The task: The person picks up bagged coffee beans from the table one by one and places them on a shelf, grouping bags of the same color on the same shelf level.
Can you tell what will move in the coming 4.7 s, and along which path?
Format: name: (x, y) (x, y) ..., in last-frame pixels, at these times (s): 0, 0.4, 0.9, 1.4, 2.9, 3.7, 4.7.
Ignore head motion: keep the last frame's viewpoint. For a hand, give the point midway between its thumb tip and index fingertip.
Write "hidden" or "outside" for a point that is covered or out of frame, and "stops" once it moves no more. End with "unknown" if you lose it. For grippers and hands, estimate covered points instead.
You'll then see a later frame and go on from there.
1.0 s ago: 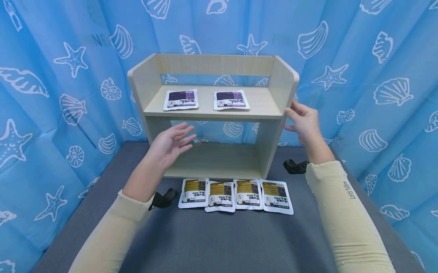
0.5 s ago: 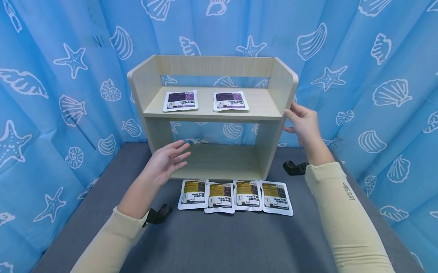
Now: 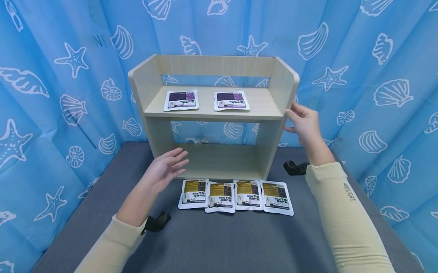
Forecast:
left hand: (184, 152) (180, 159) (177, 167) (164, 167) (155, 134) stops
right hand: (293, 102) (292, 108) (287, 123) (287, 133) (303, 181) (298, 201) (300, 202)

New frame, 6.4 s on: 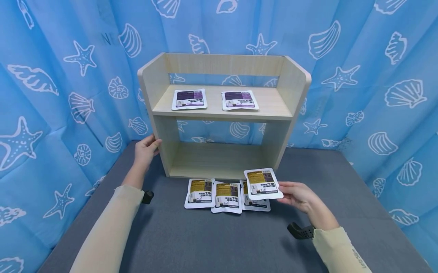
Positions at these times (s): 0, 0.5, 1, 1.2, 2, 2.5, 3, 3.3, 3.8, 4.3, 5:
yellow-label coffee bag: (263, 184) (253, 175) (250, 170) (249, 169) (248, 166) stops
right hand: (281, 186) (271, 177) (267, 172) (266, 171) (266, 169) (269, 171) (269, 173) (274, 176) (282, 182) (284, 189) (283, 201)

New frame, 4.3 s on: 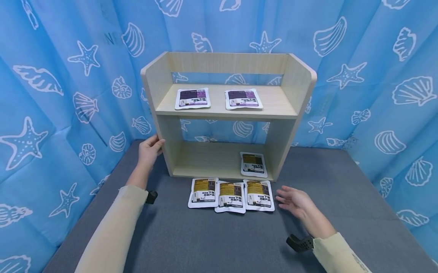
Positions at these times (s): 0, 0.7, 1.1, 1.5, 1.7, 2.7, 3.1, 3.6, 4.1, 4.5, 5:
yellow-label coffee bag: (259, 195) (259, 195) (259, 195) (258, 195) (258, 194) (262, 192) (258, 187) (249, 181) (243, 177) (240, 173) (235, 170)
right hand: (288, 189) (287, 201) (279, 206) (276, 206) (275, 205) (281, 203) (278, 197) (269, 189) (262, 185) (257, 181) (254, 177)

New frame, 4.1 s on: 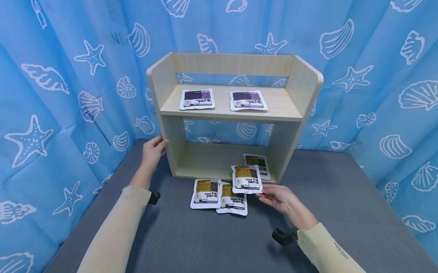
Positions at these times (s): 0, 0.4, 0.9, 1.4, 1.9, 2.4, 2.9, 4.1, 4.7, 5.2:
yellow-label coffee bag: (246, 179) (243, 175) (238, 171) (235, 169) (231, 166) stops
right hand: (266, 187) (260, 183) (257, 178) (253, 175) (249, 171) (249, 170) (249, 170) (254, 174) (259, 179) (261, 185)

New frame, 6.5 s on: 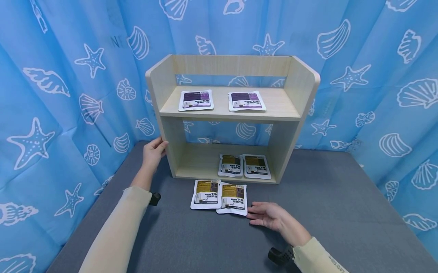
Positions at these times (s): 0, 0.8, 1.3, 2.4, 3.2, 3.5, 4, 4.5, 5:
yellow-label coffee bag: (233, 199) (233, 198) (233, 197) (229, 186) (219, 177) (216, 174) (209, 167) (205, 164) (205, 164)
right hand: (257, 207) (250, 207) (251, 205) (249, 195) (237, 184) (233, 180) (226, 174) (221, 171) (221, 170)

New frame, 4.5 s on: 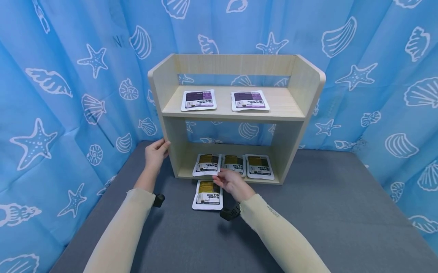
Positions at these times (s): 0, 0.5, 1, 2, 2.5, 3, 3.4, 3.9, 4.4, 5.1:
right hand: (224, 171) (223, 170) (226, 171) (232, 178) (237, 187) (235, 199) (229, 204) (226, 204) stops

